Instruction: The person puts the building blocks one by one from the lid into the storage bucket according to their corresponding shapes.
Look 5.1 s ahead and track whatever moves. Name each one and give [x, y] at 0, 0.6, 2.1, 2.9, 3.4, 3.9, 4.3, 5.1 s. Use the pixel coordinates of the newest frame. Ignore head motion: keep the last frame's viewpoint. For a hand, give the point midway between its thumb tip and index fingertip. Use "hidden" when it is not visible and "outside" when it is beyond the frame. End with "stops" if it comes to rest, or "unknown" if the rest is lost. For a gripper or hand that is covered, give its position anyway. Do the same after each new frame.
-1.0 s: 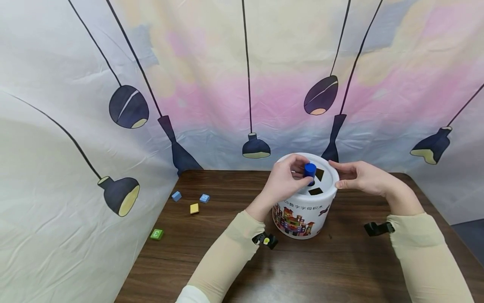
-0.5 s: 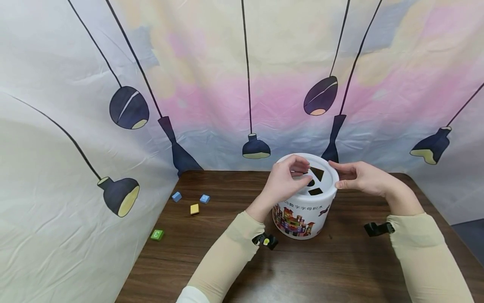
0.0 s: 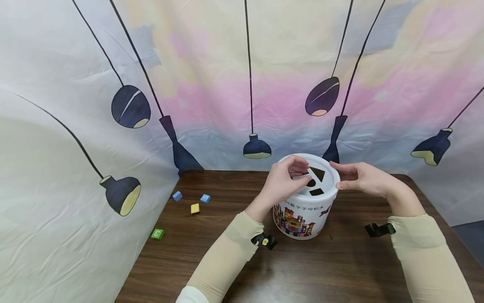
left hand: [304, 172] [270, 166] [186, 204] [188, 206] [187, 206] [187, 206] [188, 207] [189, 210]

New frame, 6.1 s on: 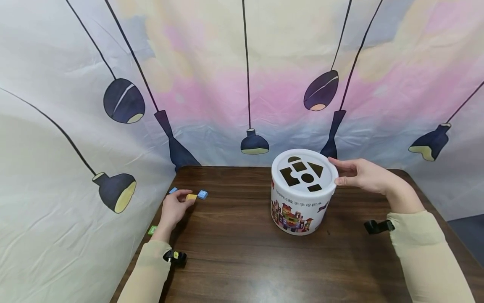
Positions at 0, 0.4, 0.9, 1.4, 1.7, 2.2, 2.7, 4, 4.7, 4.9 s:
yellow square block: [191, 197] [198, 193] [212, 183] [234, 172] [246, 168] [267, 159] [280, 157] [293, 154] stops
left hand: [186, 196] [192, 192] [205, 181] [227, 170] [240, 166] [260, 158] [274, 156] [290, 152] stops

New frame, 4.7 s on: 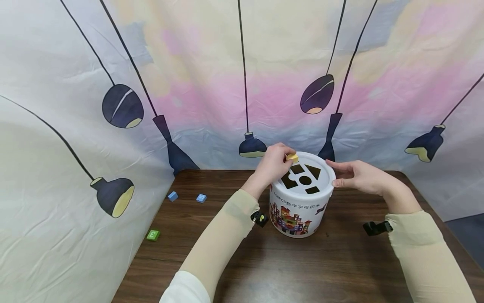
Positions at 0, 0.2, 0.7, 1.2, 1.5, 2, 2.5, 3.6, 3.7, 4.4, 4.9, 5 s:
left hand: [289, 157] [289, 157] [289, 157] [288, 158] [280, 159] [236, 176] [190, 196] stops

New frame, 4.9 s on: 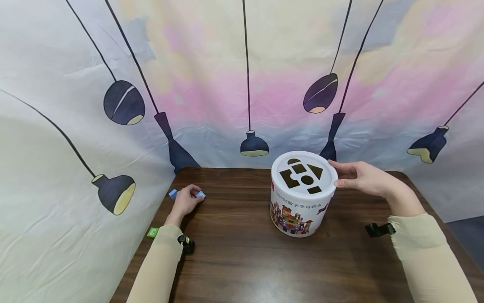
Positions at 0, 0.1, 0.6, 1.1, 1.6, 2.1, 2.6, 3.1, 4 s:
light blue square block: [200, 194] [199, 194] [200, 195] [205, 192] [212, 189] [234, 179] [263, 176] [301, 179] [317, 182]
left hand: [195, 195] [195, 194] [194, 194] [200, 192] [207, 188] [229, 181] [259, 177] [296, 181] [314, 184]

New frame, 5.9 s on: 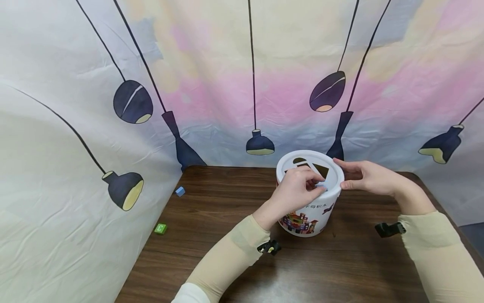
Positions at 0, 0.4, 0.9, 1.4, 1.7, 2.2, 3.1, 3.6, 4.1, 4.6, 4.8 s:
left hand: [321, 186] [319, 186] [295, 184] [205, 187] [179, 187] [173, 190] [172, 191] [172, 192] [171, 192] [174, 189] [179, 185]

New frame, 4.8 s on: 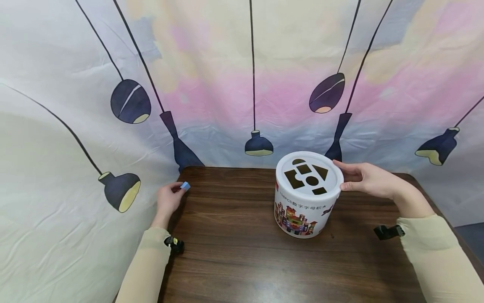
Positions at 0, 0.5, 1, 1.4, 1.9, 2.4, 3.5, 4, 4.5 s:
light blue square block: [185, 186] [200, 177] [220, 170] [237, 170] [264, 174] [289, 177] [321, 184] stops
left hand: [177, 186] [192, 177] [212, 171] [229, 171] [257, 174] [280, 179] [314, 186] stops

